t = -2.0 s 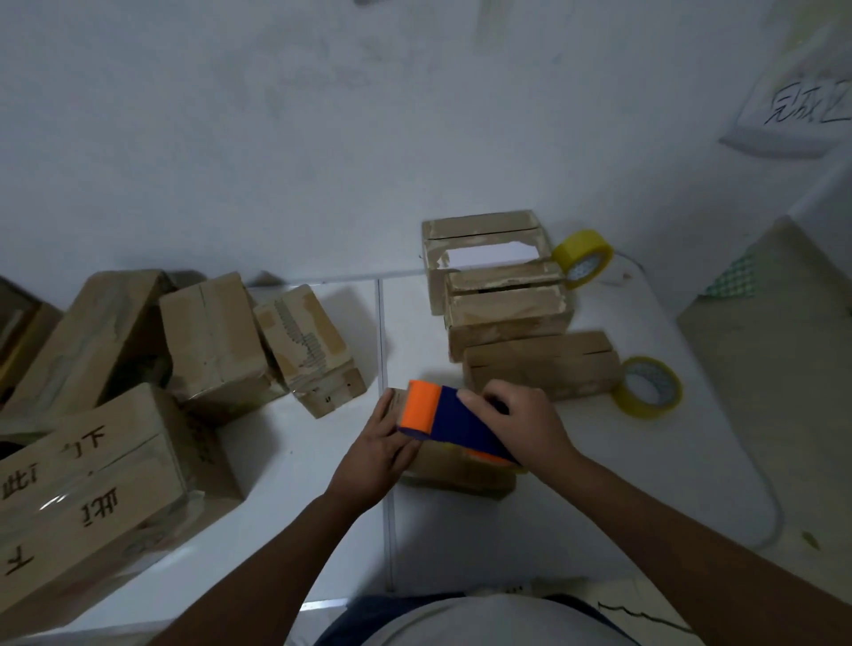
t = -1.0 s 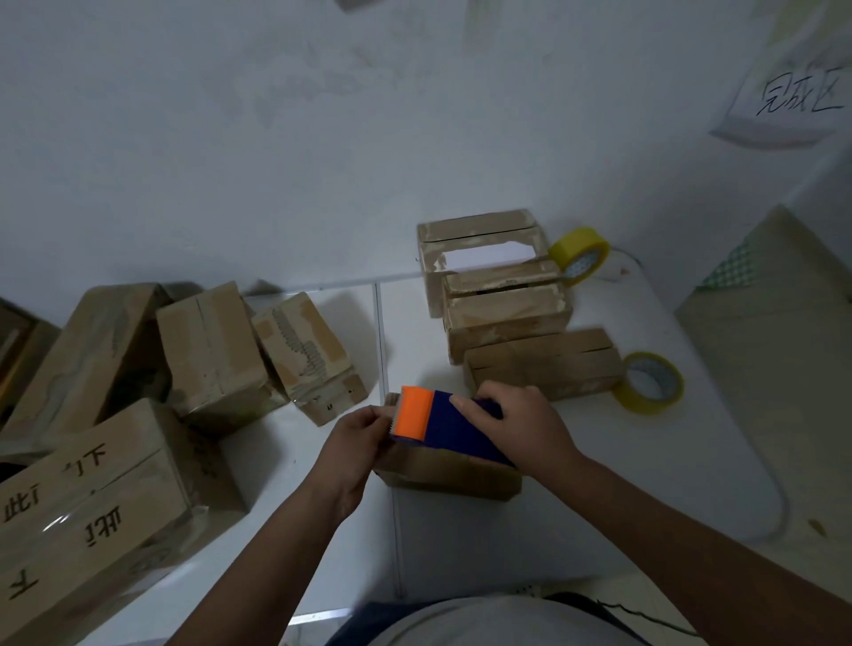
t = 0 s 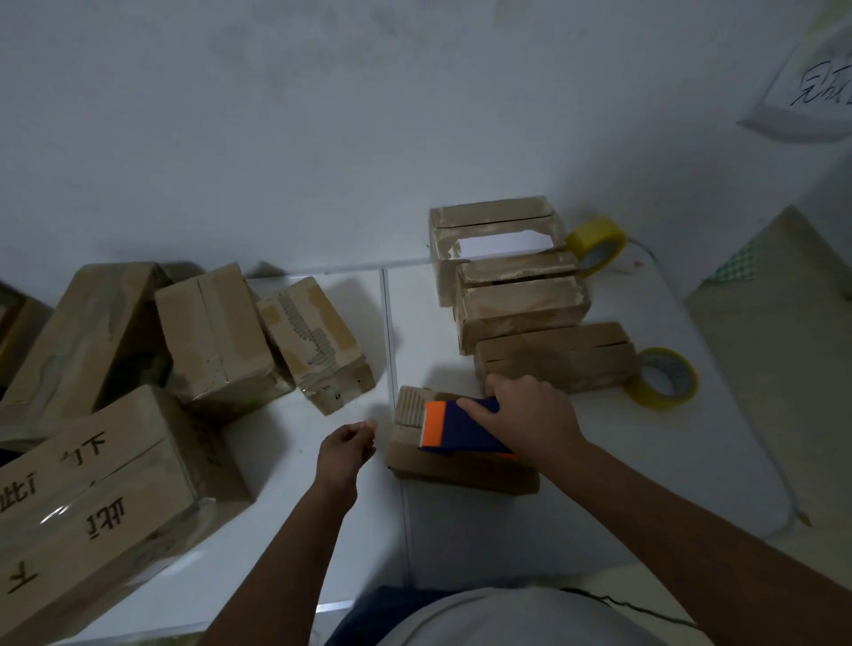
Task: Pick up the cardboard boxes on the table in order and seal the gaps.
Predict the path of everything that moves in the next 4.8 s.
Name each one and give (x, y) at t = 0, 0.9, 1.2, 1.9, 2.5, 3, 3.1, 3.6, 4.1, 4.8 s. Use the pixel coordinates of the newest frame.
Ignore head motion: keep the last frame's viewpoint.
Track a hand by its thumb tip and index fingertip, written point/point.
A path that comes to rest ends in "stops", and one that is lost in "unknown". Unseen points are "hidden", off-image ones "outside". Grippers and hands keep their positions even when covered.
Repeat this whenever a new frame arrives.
orange and blue tape dispenser: (466, 428) (468, 431) (470, 428) (483, 433) (572, 445) (560, 442) (559, 442) (586, 451) (585, 469) (551, 492)
small oblong cardboard box: (459, 456) (466, 456) (470, 456) (474, 458) (480, 445) (477, 434) (475, 434) (480, 437) (469, 436) (438, 417)
left hand: (373, 427)/(377, 432) (394, 425)/(414, 441) (423, 415)/(416, 375) (423, 478)/(432, 391) (428, 476)/(434, 390) (461, 424)/(430, 374) (463, 408)/(433, 368) (457, 412)/(431, 367) (504, 440)/(486, 393) (482, 433)/(476, 396)
right hand: (459, 393)/(490, 396) (456, 397)/(489, 397) (458, 393)/(490, 394) (470, 403)/(512, 414) (554, 414)/(605, 431) (548, 410)/(591, 434) (546, 409)/(588, 432) (579, 422)/(614, 441) (582, 441)/(606, 460) (561, 465)/(573, 489)

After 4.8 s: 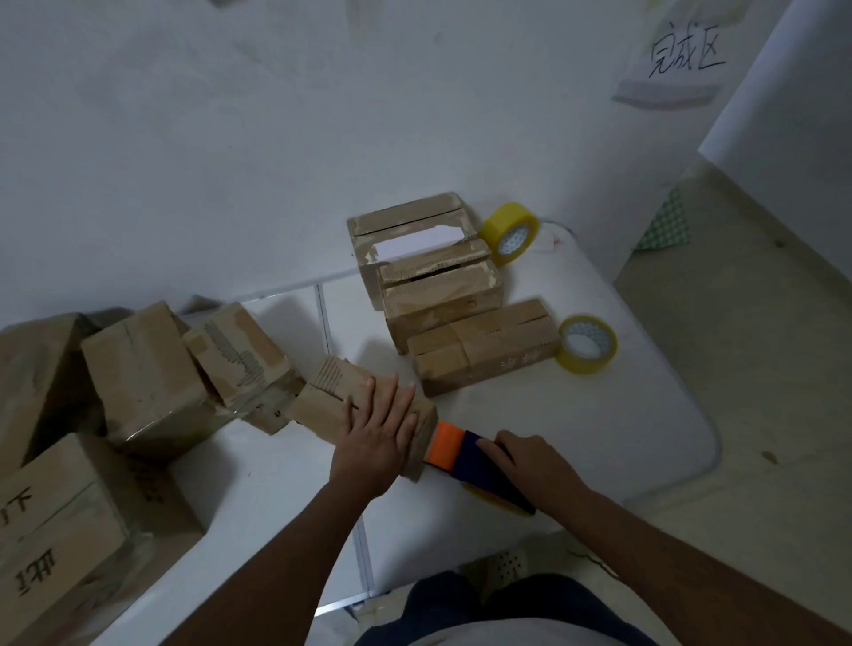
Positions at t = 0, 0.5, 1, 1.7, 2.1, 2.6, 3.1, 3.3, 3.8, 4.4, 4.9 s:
orange and blue tape dispenser: (477, 466) (494, 475) (483, 479) (503, 422) (503, 437) (503, 437) (500, 431) (487, 424) (473, 423) (458, 448) (440, 463)
small oblong cardboard box: (362, 414) (363, 414) (362, 415) (380, 404) stops
left hand: (409, 423)/(403, 389) (406, 449)/(408, 391) (432, 443)/(407, 391) (408, 475)/(414, 413) (381, 485)/(386, 415) (380, 491)/(381, 420) (376, 480)/(381, 420) (379, 470)/(377, 416) (403, 392)/(418, 418) (396, 425)/(410, 430) (355, 445)/(370, 452)
right hand: (478, 439)/(502, 460) (500, 451)/(523, 469) (478, 458)/(489, 451) (511, 448)/(505, 415) (463, 457)/(448, 445) (438, 477)/(431, 480) (494, 454)/(504, 450) (494, 425)/(491, 417) (491, 392)/(493, 407) (468, 398)/(481, 427) (430, 421)/(474, 448)

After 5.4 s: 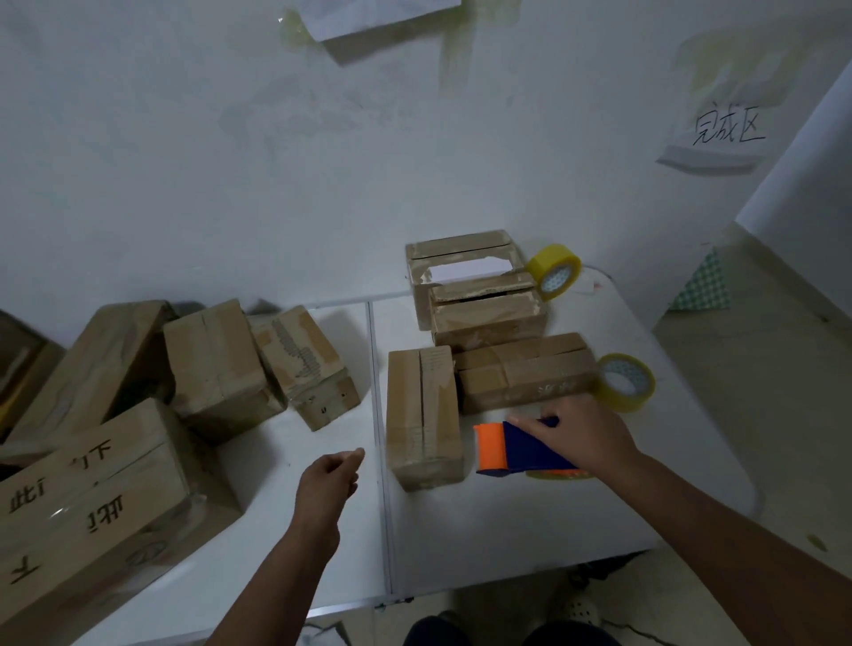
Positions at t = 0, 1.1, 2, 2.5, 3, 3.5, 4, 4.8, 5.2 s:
orange and blue tape dispenser: (524, 449) (499, 459) (498, 462) (518, 464) (532, 456) (514, 449) (544, 424) (541, 436) (541, 436)
small oblong cardboard box: (423, 416) (423, 416) (418, 407) (418, 409) (405, 410) stops
left hand: (359, 450)/(359, 457) (382, 447)/(353, 451) (439, 417)/(451, 392) (443, 434)/(452, 405) (441, 439)/(446, 423) (450, 436)/(453, 436) (450, 434)/(453, 435) (435, 440)/(435, 413) (435, 487)/(434, 420)
right hand: (508, 414)/(561, 441) (486, 432)/(525, 453) (488, 433)/(528, 457) (510, 437)/(548, 453) (517, 428)/(546, 427) (511, 432)/(522, 423) (549, 441)/(543, 416) (477, 437)/(474, 443) (477, 434)/(472, 442)

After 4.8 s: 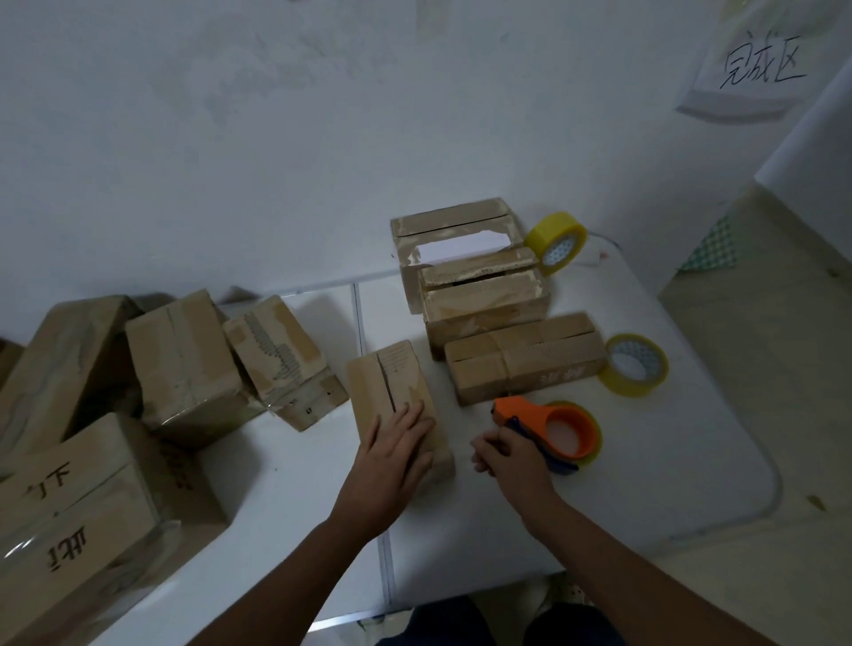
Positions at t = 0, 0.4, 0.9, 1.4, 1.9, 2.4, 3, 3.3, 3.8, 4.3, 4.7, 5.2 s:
small oblong cardboard box: (399, 412) (399, 415) (399, 413) (399, 415) (400, 413) (411, 416) (415, 400) (425, 409) stops
left hand: (429, 450)/(429, 416) (432, 494)/(428, 421) (438, 474)/(430, 425) (433, 479)/(428, 429) (429, 482)/(427, 429) (424, 492)/(437, 435) (423, 446)/(441, 421) (416, 445)/(440, 421) (342, 475)/(382, 483) (350, 485)/(361, 483) (370, 468)/(378, 468) (378, 468)/(380, 458)
right hand: (476, 441)/(473, 448) (476, 437)/(470, 446) (449, 428)/(448, 440) (446, 438)/(450, 421) (462, 468)/(443, 443) (438, 478)/(447, 453) (462, 442)/(443, 413) (454, 445)/(451, 418) (399, 485)/(395, 419) (389, 481)/(393, 428) (396, 491)/(396, 431) (428, 502)/(397, 431)

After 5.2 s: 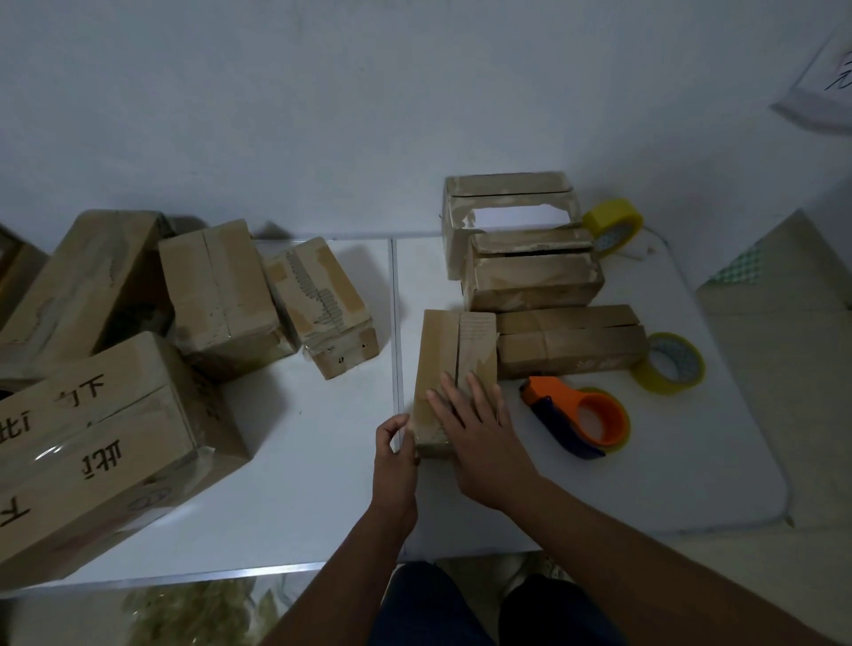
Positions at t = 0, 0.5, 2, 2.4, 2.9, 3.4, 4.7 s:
small oblong cardboard box: (457, 381) (458, 383) (436, 419) (427, 425) (448, 416) (454, 384) (449, 381)
left hand: (412, 426)/(413, 416) (408, 448)/(425, 420) (438, 464)/(468, 397) (412, 435)/(398, 382) (429, 405)/(427, 355) (454, 443)/(459, 388) (493, 388)/(504, 400)
right hand: (457, 465)/(437, 393) (464, 463)/(437, 391) (505, 394)/(518, 362) (477, 411)/(474, 377) (495, 449)/(495, 414) (512, 429)/(504, 415) (586, 405)/(593, 425)

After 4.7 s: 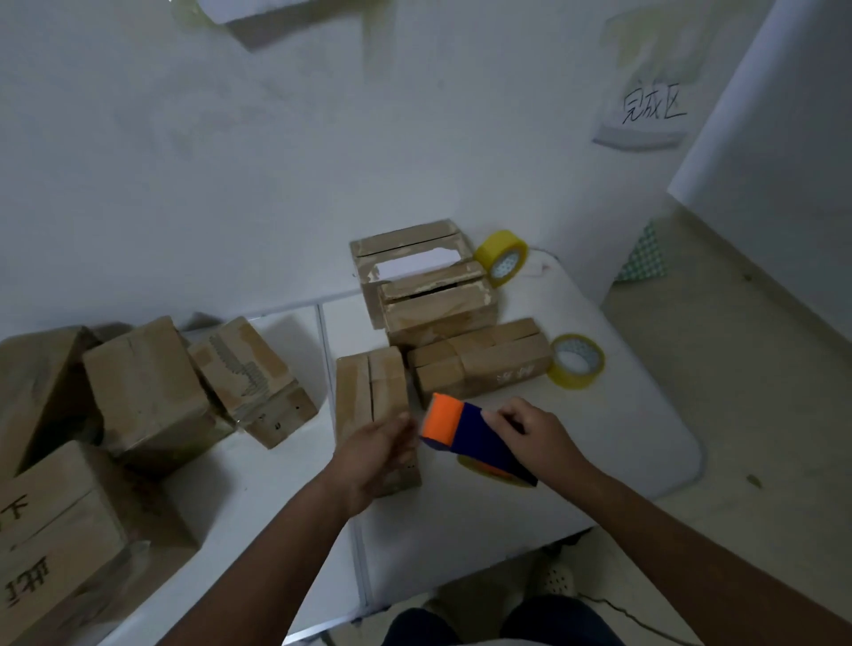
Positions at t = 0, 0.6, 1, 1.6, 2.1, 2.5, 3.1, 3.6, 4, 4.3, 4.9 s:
orange and blue tape dispenser: (477, 438) (463, 455) (463, 454) (458, 448) (459, 452) (440, 472) (442, 473) (437, 469) (457, 472) (475, 472) (473, 462)
left hand: (405, 415)/(419, 425) (404, 438)/(419, 443) (334, 444)/(346, 444) (311, 471)/(319, 470) (341, 463)/(329, 471) (323, 461)/(316, 465) (271, 473)/(274, 474) (381, 437)/(382, 400) (380, 438)/(383, 400) (381, 441)/(382, 404) (401, 459)/(404, 456)
right hand: (484, 411)/(497, 427) (467, 418)/(480, 437) (452, 425)/(483, 439) (440, 424)/(481, 433) (438, 426)/(474, 431) (427, 445)/(465, 452) (429, 445)/(468, 452) (425, 444)/(464, 452) (448, 448)/(483, 454) (468, 448)/(502, 457) (467, 441)/(496, 444)

